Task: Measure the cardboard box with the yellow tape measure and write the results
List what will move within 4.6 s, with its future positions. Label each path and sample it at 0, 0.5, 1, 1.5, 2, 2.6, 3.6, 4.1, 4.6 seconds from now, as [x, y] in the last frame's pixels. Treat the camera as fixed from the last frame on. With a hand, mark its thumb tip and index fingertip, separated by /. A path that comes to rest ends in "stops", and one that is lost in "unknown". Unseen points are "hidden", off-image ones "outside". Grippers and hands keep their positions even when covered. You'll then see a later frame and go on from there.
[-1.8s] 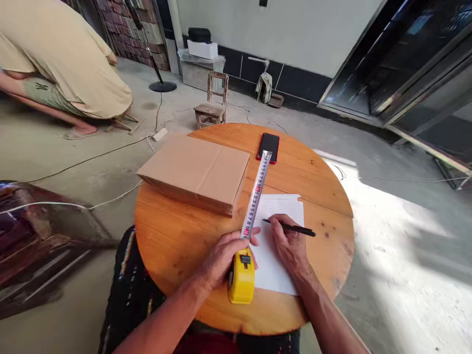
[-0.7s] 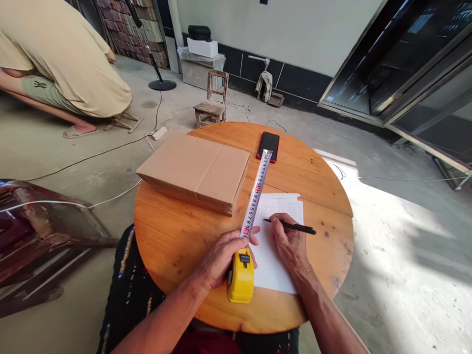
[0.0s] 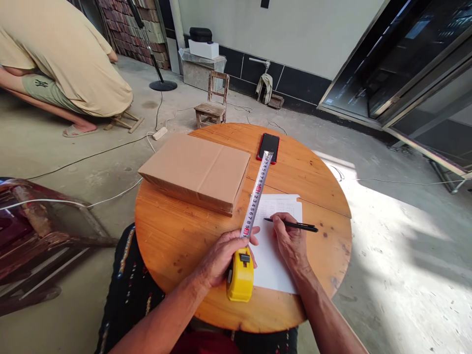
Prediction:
black pen: [291, 224] [290, 224] [290, 224] [293, 224] [292, 225] [297, 223] [294, 223] [304, 224] [289, 226]
right hand: [276, 217]/[272, 222] [275, 217]/[271, 222] [274, 218]/[271, 223] [277, 217]/[274, 223] [277, 217]/[274, 223] [282, 216]/[278, 223] [279, 216]/[276, 223] [290, 213]/[284, 213] [288, 224]/[278, 206]

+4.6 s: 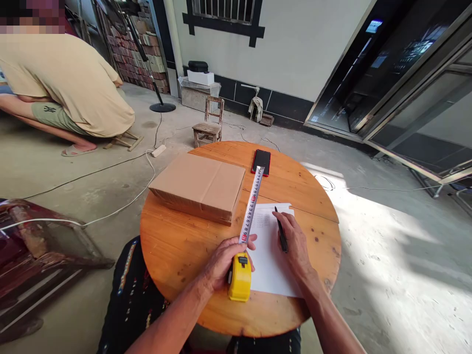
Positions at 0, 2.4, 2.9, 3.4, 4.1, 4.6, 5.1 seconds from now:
yellow tape measure: [240, 277] [230, 279] [229, 286] [184, 351] [81, 310] [80, 322] [72, 323]
brown cardboard box: [198, 187] [198, 187] [198, 187] [198, 187] [190, 194] [173, 234] [189, 220]
left hand: [248, 246]/[252, 250] [242, 256]/[254, 259] [243, 264]/[255, 262] [210, 298]/[219, 307] [98, 260]/[112, 251] [91, 269]/[102, 266] [92, 262]/[107, 261]

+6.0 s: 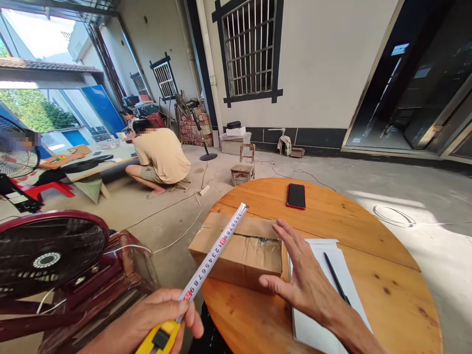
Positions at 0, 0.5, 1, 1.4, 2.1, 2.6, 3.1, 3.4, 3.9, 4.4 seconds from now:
yellow tape measure: [158, 341] [151, 350] outside outside [156, 234] [164, 229] [163, 226] [165, 229] [170, 227] [141, 255]
right hand: [265, 275]/[274, 226] [255, 277]/[265, 220] [253, 273]/[264, 223] [260, 274]/[272, 220] [269, 281]/[289, 234] unknown

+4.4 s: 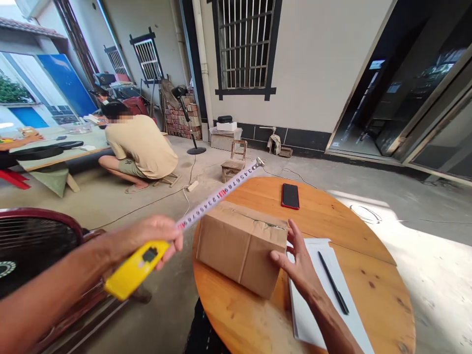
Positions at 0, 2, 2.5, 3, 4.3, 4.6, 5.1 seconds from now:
yellow tape measure: [137, 268] hidden outside [308, 341] [300, 334] stops
black pen: [333, 283] [333, 283] [371, 297] [418, 303] [345, 266] [342, 269] [338, 269]
brown cardboard box: [241, 247] [239, 217] stops
right hand: [273, 250]/[290, 221] [343, 288]/[336, 279] [376, 304]/[357, 286] [403, 301]/[382, 281] [325, 258]/[323, 266] [322, 261]/[320, 269] [319, 262]/[317, 267]

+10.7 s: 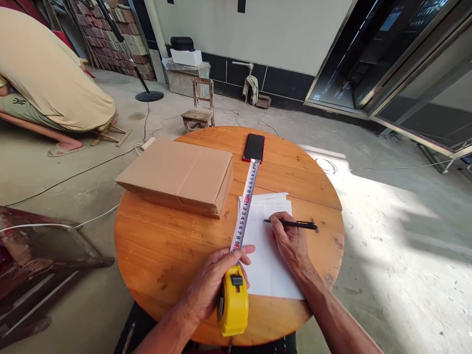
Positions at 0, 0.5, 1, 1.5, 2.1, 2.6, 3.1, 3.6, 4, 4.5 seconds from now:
left hand: [244, 249]/[253, 255] [243, 249]/[253, 254] [243, 249]/[253, 254] [244, 250]/[253, 254] [242, 249]/[253, 255] [243, 250]/[253, 255] [248, 252]/[255, 258] [245, 252]/[254, 258] [244, 252]/[254, 257] [242, 253]/[249, 263]
right hand: [274, 217]/[272, 225] [273, 217]/[272, 225] [278, 217]/[275, 225] [276, 217]/[274, 225] [275, 217]/[273, 225] [280, 215]/[277, 223] [279, 218]/[277, 226] [277, 219]/[274, 226] [285, 215]/[279, 221] [289, 215]/[286, 204]

